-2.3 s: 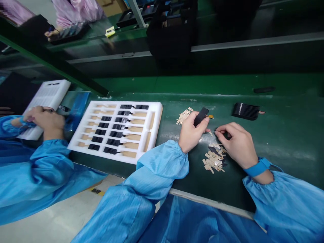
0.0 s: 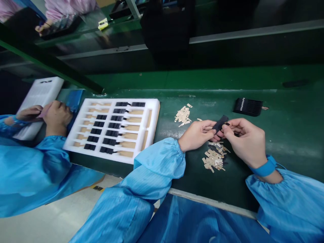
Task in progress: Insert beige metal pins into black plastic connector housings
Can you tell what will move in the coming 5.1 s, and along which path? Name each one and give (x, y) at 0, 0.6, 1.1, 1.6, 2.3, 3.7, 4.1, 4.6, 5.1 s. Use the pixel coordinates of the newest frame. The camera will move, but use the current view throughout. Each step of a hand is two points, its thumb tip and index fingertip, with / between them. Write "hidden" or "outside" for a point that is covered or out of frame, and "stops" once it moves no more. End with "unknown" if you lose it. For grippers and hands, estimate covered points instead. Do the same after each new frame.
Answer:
black plastic housing: (220, 124) (221, 123) (219, 124) (218, 125) (220, 126) (222, 126) (223, 127) (219, 133) (228, 132)
left hand: (217, 133)/(224, 129) (219, 133)/(223, 129) (222, 128)/(218, 129) (218, 130)/(217, 128) (221, 133)/(219, 131) (226, 131)/(218, 129) (226, 132)/(220, 130) (223, 132)/(218, 132) (223, 132)/(217, 133)
right hand: (223, 127)/(225, 127) (223, 127)/(225, 127) (228, 125)/(233, 119) (224, 128)/(225, 126) (226, 129)/(228, 130) (226, 126)/(230, 126) (225, 125)/(231, 127) (224, 132)/(227, 131) (234, 125)/(236, 126)

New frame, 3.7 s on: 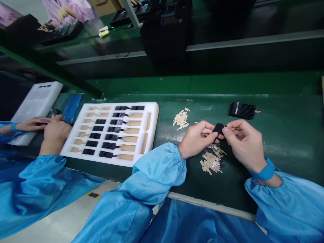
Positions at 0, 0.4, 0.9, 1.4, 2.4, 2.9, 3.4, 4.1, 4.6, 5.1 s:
black plastic housing: (218, 130) (218, 131) (215, 136) (224, 136) (223, 137) (220, 145) (214, 138) (228, 84) stops
black plastic housing: hidden hidden hidden hidden hidden hidden hidden (247, 113) (211, 121) (208, 118)
left hand: (222, 134)/(215, 132) (222, 135)/(217, 133) (219, 135)/(215, 135) (219, 135)/(214, 136) (220, 137)/(214, 136) (219, 143)/(214, 141) (218, 126)/(213, 134) (207, 116)/(213, 127) (209, 125)/(212, 123) (207, 122)/(208, 122)
right hand: (223, 129)/(226, 130) (221, 128)/(227, 131) (221, 135)/(223, 134) (229, 128)/(232, 129) (229, 124)/(229, 125) (228, 135)/(220, 140) (219, 132)/(223, 135) (247, 115)/(247, 114) (223, 128)/(225, 127) (217, 148)/(223, 149)

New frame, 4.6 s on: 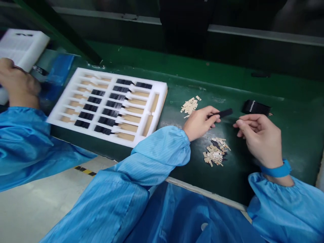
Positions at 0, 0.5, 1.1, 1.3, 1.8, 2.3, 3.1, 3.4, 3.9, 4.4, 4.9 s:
black plastic housing: (222, 114) (219, 111) (219, 120) (220, 122) (203, 104) (216, 118) (199, 102) (212, 112) (218, 116) (221, 119) (220, 117)
small beige and black pin strip: hidden (221, 141) (225, 127) (223, 127) (226, 121) (227, 120) (212, 100) (226, 114) (231, 121) (229, 117) (236, 120)
left hand: (219, 118)/(221, 117) (217, 115)/(218, 115) (223, 125)/(220, 124) (219, 126)/(217, 127) (207, 107)/(206, 110) (223, 122)/(220, 121) (211, 103)/(209, 101) (225, 113)/(220, 110) (234, 121)/(227, 122) (223, 119)/(222, 114) (227, 127)/(222, 114)
right hand: (234, 124)/(234, 123) (223, 142)/(228, 145) (226, 125)/(228, 123) (225, 127)/(227, 123) (230, 125)/(233, 120) (232, 125)/(232, 121) (237, 121)/(233, 120) (225, 125)/(222, 126) (239, 118)/(233, 116) (245, 117)/(234, 125) (233, 122)/(234, 126)

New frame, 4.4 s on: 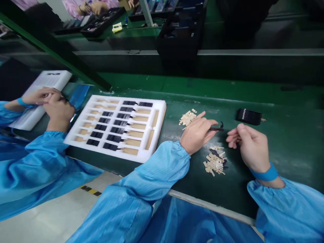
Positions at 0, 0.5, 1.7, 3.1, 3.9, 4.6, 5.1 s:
black plastic housing: (215, 128) (215, 126) (222, 128) (221, 127) (221, 130) (224, 133) (225, 134)
small beige and black pin strip: (222, 126) (230, 128) (227, 130) (225, 127) (226, 129) (231, 131) (231, 131)
left hand: (217, 128)/(216, 124) (222, 135)/(217, 123) (221, 134)/(222, 130) (223, 130)/(222, 127) (223, 134)/(223, 129) (226, 137)/(224, 132) (229, 137)/(226, 132)
right hand: (237, 124)/(229, 132) (227, 130)/(229, 134) (225, 133)/(226, 135) (240, 128)/(239, 125) (229, 132)/(230, 131) (231, 133)/(233, 136) (232, 133)/(235, 137)

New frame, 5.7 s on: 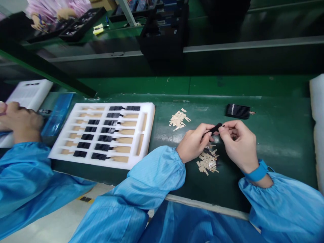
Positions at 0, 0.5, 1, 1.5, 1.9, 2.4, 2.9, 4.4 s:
black plastic housing: (214, 130) (215, 129) (215, 130) (215, 134) stops
left hand: (211, 134)/(215, 128) (218, 131)/(211, 128) (217, 133)/(212, 130) (217, 136)/(215, 133) (215, 137)/(216, 135) (214, 137)/(217, 134) (215, 138)/(217, 136) (216, 137)/(216, 135)
right hand: (222, 129)/(224, 127) (221, 128)/(224, 129) (220, 127)/(225, 130) (221, 131)/(223, 131) (218, 134)/(222, 133) (229, 127)/(229, 130) (226, 128)/(229, 129) (229, 121)/(230, 122)

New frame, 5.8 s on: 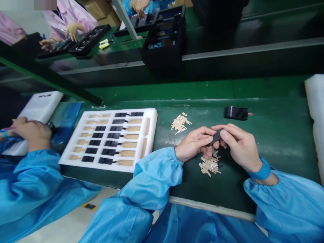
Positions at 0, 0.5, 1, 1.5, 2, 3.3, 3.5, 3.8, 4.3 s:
black plastic housing: (216, 137) (216, 132) (216, 134) (223, 86) hidden hidden hidden hidden hidden
black plastic housing: hidden hidden hidden hidden (239, 115) (208, 133) (212, 138) (211, 138) (209, 135)
small beige and black pin strip: hidden hidden hidden hidden hidden (215, 135) (217, 130) (216, 128) (214, 130)
left hand: (215, 137)/(215, 135) (214, 133)/(214, 132) (213, 135)/(216, 133) (204, 126)/(208, 129) (204, 125)/(210, 127) (212, 137)/(206, 139) (214, 144)/(211, 145) (214, 141)/(215, 142) (209, 136)/(214, 133)
right hand: (220, 131)/(212, 129) (220, 131)/(220, 129) (221, 127)/(220, 131) (233, 117)/(234, 116) (240, 119)/(237, 118) (216, 134)/(218, 132) (220, 130)/(221, 131) (217, 130)/(220, 131) (213, 133)/(215, 134)

